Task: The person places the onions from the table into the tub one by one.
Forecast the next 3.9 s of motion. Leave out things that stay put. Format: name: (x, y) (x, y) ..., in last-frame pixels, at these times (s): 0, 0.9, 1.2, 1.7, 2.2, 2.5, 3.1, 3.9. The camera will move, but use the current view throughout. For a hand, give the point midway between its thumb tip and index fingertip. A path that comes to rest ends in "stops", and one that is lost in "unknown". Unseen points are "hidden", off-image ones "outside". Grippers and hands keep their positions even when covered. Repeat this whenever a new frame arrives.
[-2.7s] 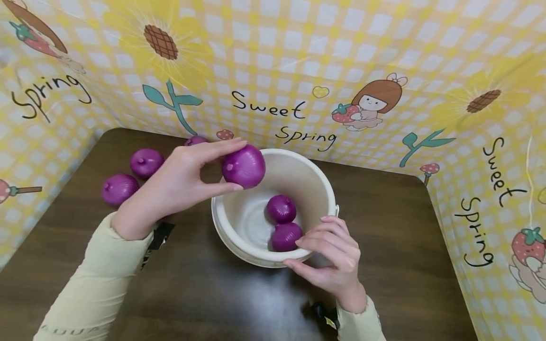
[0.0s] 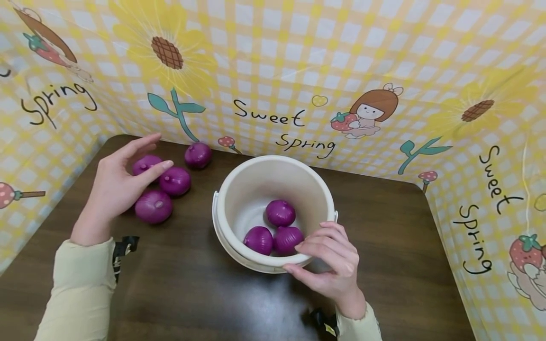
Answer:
left hand: (159, 151) (163, 168) (164, 171) (167, 174) (169, 176) (170, 178) (172, 179) (174, 181)

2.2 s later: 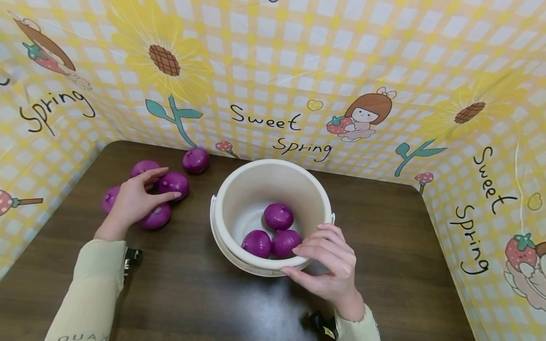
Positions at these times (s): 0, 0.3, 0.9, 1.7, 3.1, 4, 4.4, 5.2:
purple onion: (174, 187) (174, 187) (176, 187) (178, 187) (179, 181) (182, 172) (183, 170) (185, 166)
left hand: (167, 181) (168, 183) (169, 184) (172, 186) (171, 179) (175, 173) (176, 172) (177, 169)

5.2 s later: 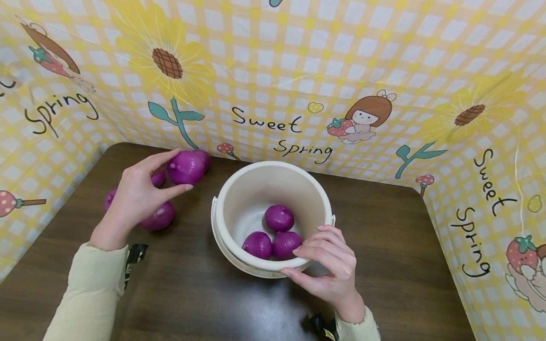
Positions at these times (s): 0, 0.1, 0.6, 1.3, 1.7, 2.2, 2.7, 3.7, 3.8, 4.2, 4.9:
purple onion: (187, 168) (188, 167) (191, 166) (198, 166) (205, 168) (215, 171) (228, 177) (252, 188) (254, 190) (258, 194) (255, 218)
left hand: (179, 170) (180, 170) (184, 169) (191, 170) (197, 172) (206, 175) (219, 181) (242, 191) (244, 192) (248, 196) (245, 191)

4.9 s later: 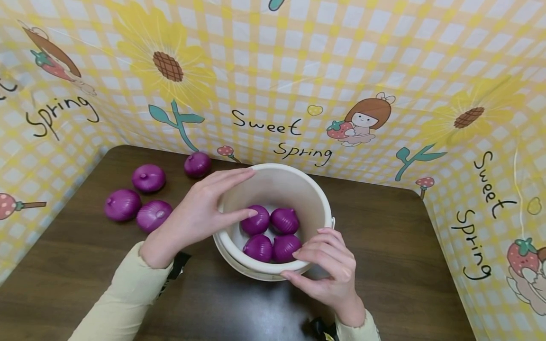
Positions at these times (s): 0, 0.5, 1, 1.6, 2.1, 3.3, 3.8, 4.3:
left hand: (245, 193) (239, 191) (227, 184) (201, 177) (182, 172) (158, 187) (155, 197) (155, 202)

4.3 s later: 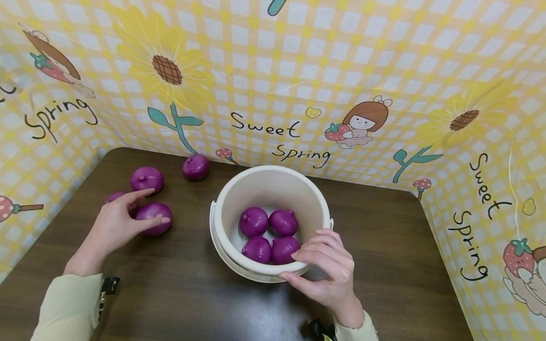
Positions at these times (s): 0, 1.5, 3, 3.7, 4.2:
purple onion: (154, 219) (154, 218) (157, 213) (159, 211) (159, 209)

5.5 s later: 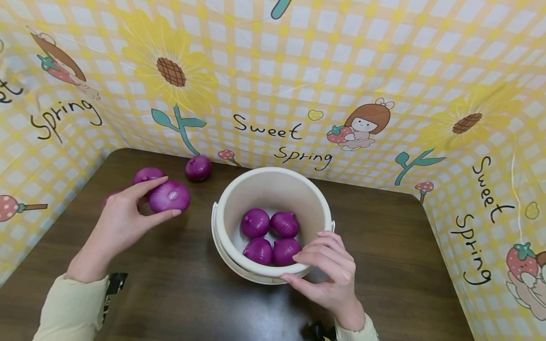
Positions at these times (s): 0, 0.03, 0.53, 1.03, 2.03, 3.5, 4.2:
purple onion: (170, 198) (170, 198) (174, 189) (179, 183) (197, 177) (249, 181) (269, 197)
left hand: (167, 196) (167, 196) (170, 188) (175, 183) (191, 178) (244, 182) (265, 198)

